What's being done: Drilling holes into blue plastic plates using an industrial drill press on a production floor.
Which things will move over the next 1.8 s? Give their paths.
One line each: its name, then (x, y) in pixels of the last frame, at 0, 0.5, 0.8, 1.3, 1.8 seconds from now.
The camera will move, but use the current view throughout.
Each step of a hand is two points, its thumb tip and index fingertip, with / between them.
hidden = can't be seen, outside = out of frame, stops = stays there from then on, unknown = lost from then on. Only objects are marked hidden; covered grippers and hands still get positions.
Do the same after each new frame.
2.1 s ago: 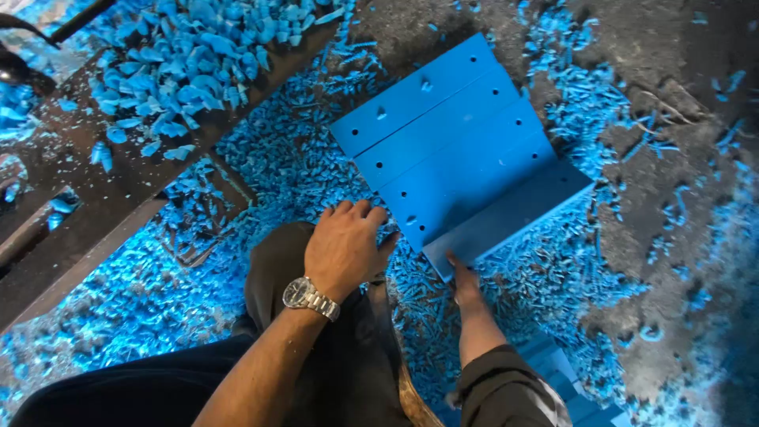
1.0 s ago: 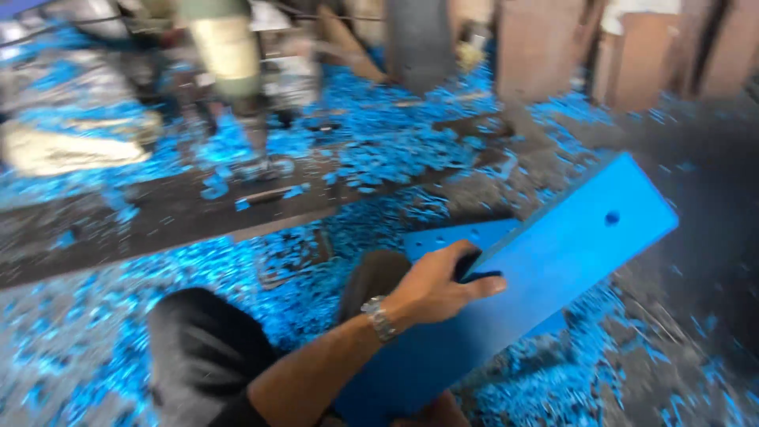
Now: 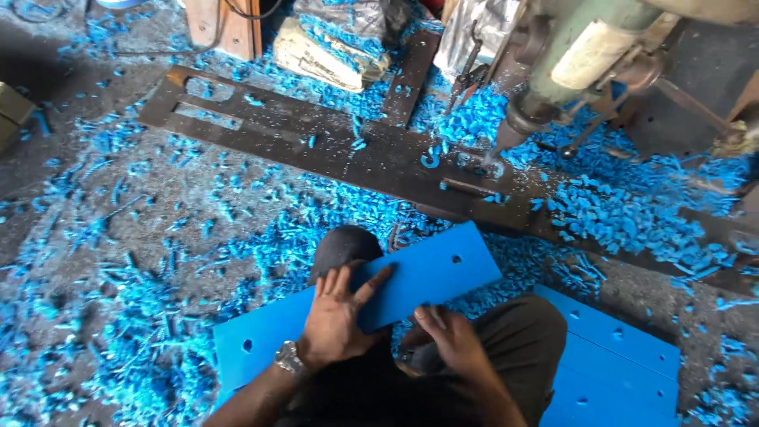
long blue plastic plate with two holes: (356, 307) (349, 270) (356, 262) (398, 225) (409, 219)
left hand: (382, 338)/(390, 266) (396, 282)/(398, 221) (399, 276)/(403, 214) (434, 244)/(435, 184) (474, 215)/(462, 160)
right hand: (424, 312)/(421, 315) outside (669, 19)/outside (622, 156)/(597, 168) (620, 158)/(596, 170)

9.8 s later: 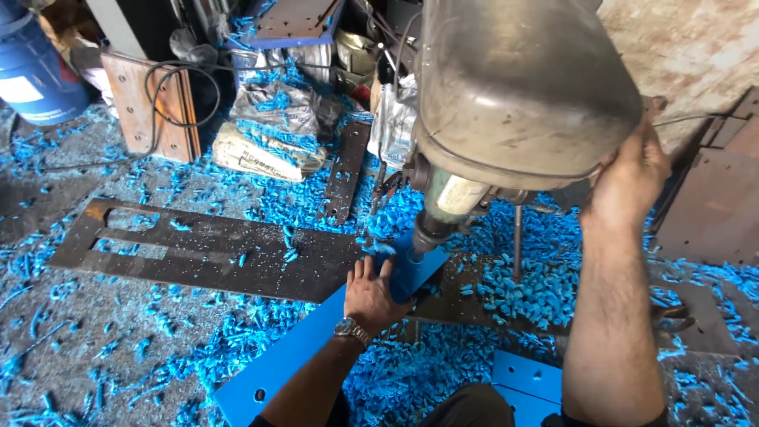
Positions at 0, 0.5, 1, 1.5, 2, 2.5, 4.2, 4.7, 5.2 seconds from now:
long blue plastic plate with two holes: (337, 332) (335, 335) (340, 337) (351, 316) (350, 319) (340, 324) (349, 316) stops
right hand: (635, 132)/(619, 126) (624, 120)/(603, 132) (626, 121)/(607, 132) (618, 126)/(595, 126) (629, 131)/(603, 136) (635, 138)/(608, 147) unknown

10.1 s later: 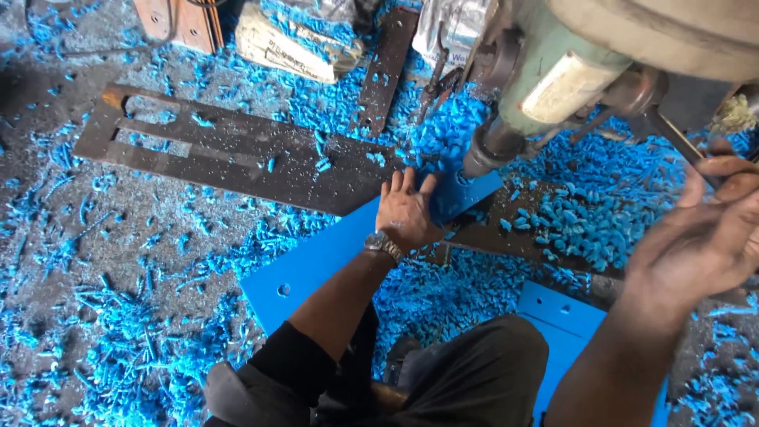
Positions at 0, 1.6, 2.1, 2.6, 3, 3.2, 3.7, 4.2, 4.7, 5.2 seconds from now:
long blue plastic plate with two holes: (371, 240) (374, 234) (380, 236) (350, 269) (325, 294) (330, 275) (587, 298) (507, 305) (364, 298) (328, 299)
three-spoke metal drill press feed handle: (636, 94) (639, 93) (631, 98) (618, 98) stops
left hand: (448, 230)/(433, 174) (439, 228)/(434, 171) (451, 228)/(435, 165) (403, 281)/(401, 213) (395, 310)/(407, 286) (395, 333)/(420, 314) (409, 350)/(419, 283) (292, 202)/(309, 183) (405, 343)/(407, 260) (381, 312)/(374, 233)
right hand: outside/(719, 198) (749, 3)/outside (603, 154)/(577, 177) (512, 244)/(504, 246) (320, 317)/(324, 265) (334, 298)/(345, 259) (569, 336)/(606, 319) (567, 328)/(553, 303) (417, 299)/(417, 283) (654, 219)/(645, 212)

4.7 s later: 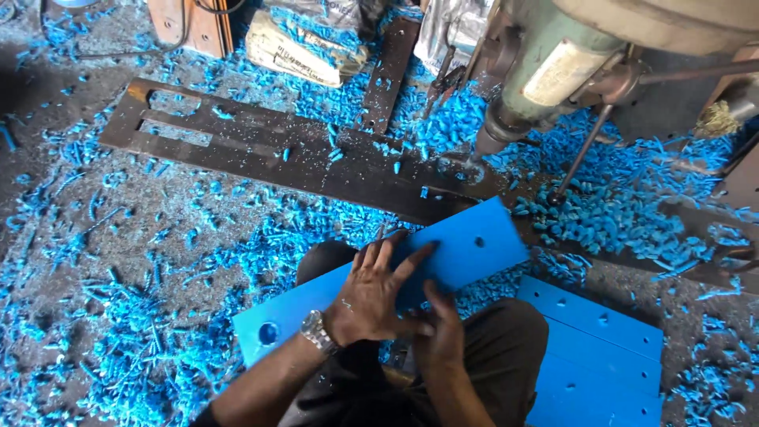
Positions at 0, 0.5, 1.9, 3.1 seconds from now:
long blue plastic plate with two holes: (382, 285) (347, 286) (394, 233) (391, 238)
left hand: (424, 325)/(426, 244) (398, 298)/(390, 223) (461, 224)/(442, 162) (462, 221)/(433, 171)
right hand: (432, 287)/(430, 273) (655, 200)/(646, 195) (593, 169)/(568, 167) (591, 126)/(572, 128)

